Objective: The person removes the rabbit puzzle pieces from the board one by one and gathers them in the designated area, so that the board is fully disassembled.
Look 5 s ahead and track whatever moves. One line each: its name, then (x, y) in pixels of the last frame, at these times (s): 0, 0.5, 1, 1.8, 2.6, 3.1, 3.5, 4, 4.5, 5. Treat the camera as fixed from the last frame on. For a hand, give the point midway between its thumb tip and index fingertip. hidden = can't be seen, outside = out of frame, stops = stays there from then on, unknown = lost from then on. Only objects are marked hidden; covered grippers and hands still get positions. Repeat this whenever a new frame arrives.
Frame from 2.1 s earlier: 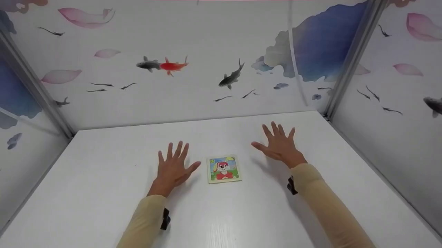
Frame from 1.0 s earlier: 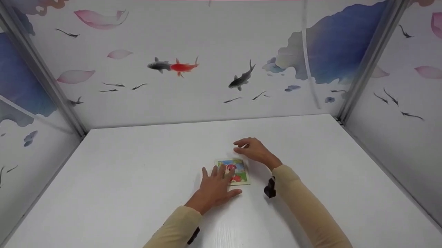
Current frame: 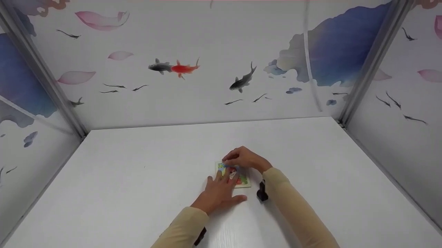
green and blue corner puzzle piece: (222, 166) (222, 167) (221, 166) (222, 165) (254, 157) (260, 162) stops
left hand: (246, 185) (245, 186) (244, 187) (244, 187) (244, 186) (244, 186) (248, 187) (254, 187) stops
right hand: (228, 162) (228, 164) (227, 164) (227, 162) (258, 152) (263, 159) (261, 157) (243, 157) (233, 162) (232, 164)

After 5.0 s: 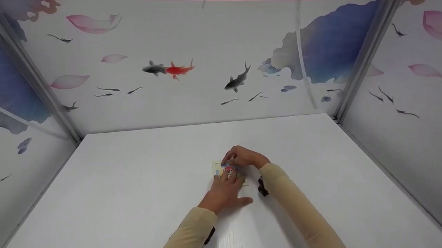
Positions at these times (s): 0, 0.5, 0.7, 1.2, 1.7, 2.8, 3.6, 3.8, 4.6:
blue sky puzzle piece with red patch: (227, 165) (227, 164) (228, 165) (228, 160) (247, 155) (266, 160) hidden hidden hidden
right hand: (229, 164) (231, 164) (230, 164) (232, 159) (251, 152) (269, 158) (247, 158) (243, 161) (239, 167)

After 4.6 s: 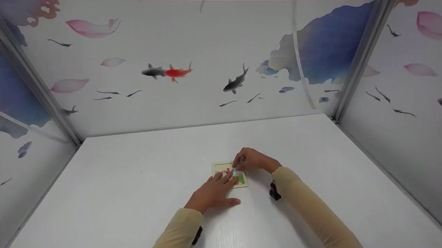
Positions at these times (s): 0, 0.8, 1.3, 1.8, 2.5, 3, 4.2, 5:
yellow sun corner puzzle piece: (236, 167) (236, 167) (239, 163) (264, 153) (278, 159) (278, 160) hidden (278, 160)
right hand: (239, 168) (240, 167) (242, 157) (266, 147) (281, 155) (280, 157) (240, 158) (227, 166)

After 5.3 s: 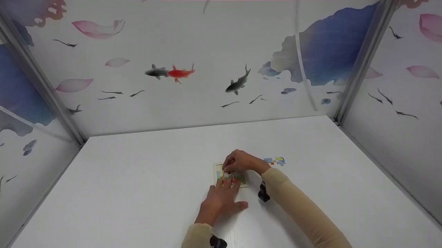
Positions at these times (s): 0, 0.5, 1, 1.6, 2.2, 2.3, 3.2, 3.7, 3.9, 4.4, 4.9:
puzzle piece with yellow rabbit ear: (220, 174) (220, 174) (223, 172) (244, 158) (259, 170) stops
right hand: (227, 170) (228, 171) (227, 170) (248, 156) (264, 168) (264, 168) (264, 169) (265, 169) (265, 168) (245, 163) (233, 165)

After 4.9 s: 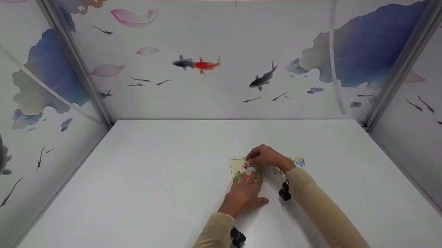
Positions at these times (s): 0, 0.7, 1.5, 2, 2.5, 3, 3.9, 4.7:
rabbit face puzzle piece: (247, 167) (247, 168) (247, 167) (252, 162) (282, 164) (291, 168) stops
right hand: (251, 160) (250, 163) (250, 163) (255, 156) (285, 158) (294, 166) (277, 162) (261, 167)

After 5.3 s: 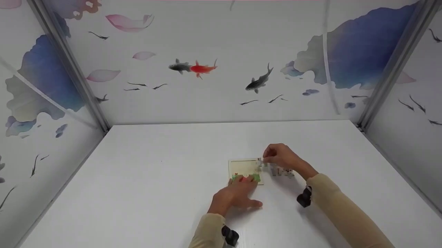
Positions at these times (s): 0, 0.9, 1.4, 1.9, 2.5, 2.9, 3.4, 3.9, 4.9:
white and blue-green edge puzzle piece: (263, 164) (300, 170) (301, 171) (301, 172) (301, 172) (301, 172) (301, 172) (301, 172) hidden
green and red corner puzzle piece: (235, 178) (235, 178) (235, 178) (235, 178) (235, 178) (235, 178) (236, 177) (237, 177) (282, 182)
right hand: (267, 159) (303, 167) (305, 171) (286, 162) (257, 161) (244, 168) (242, 173) (240, 172) (283, 177)

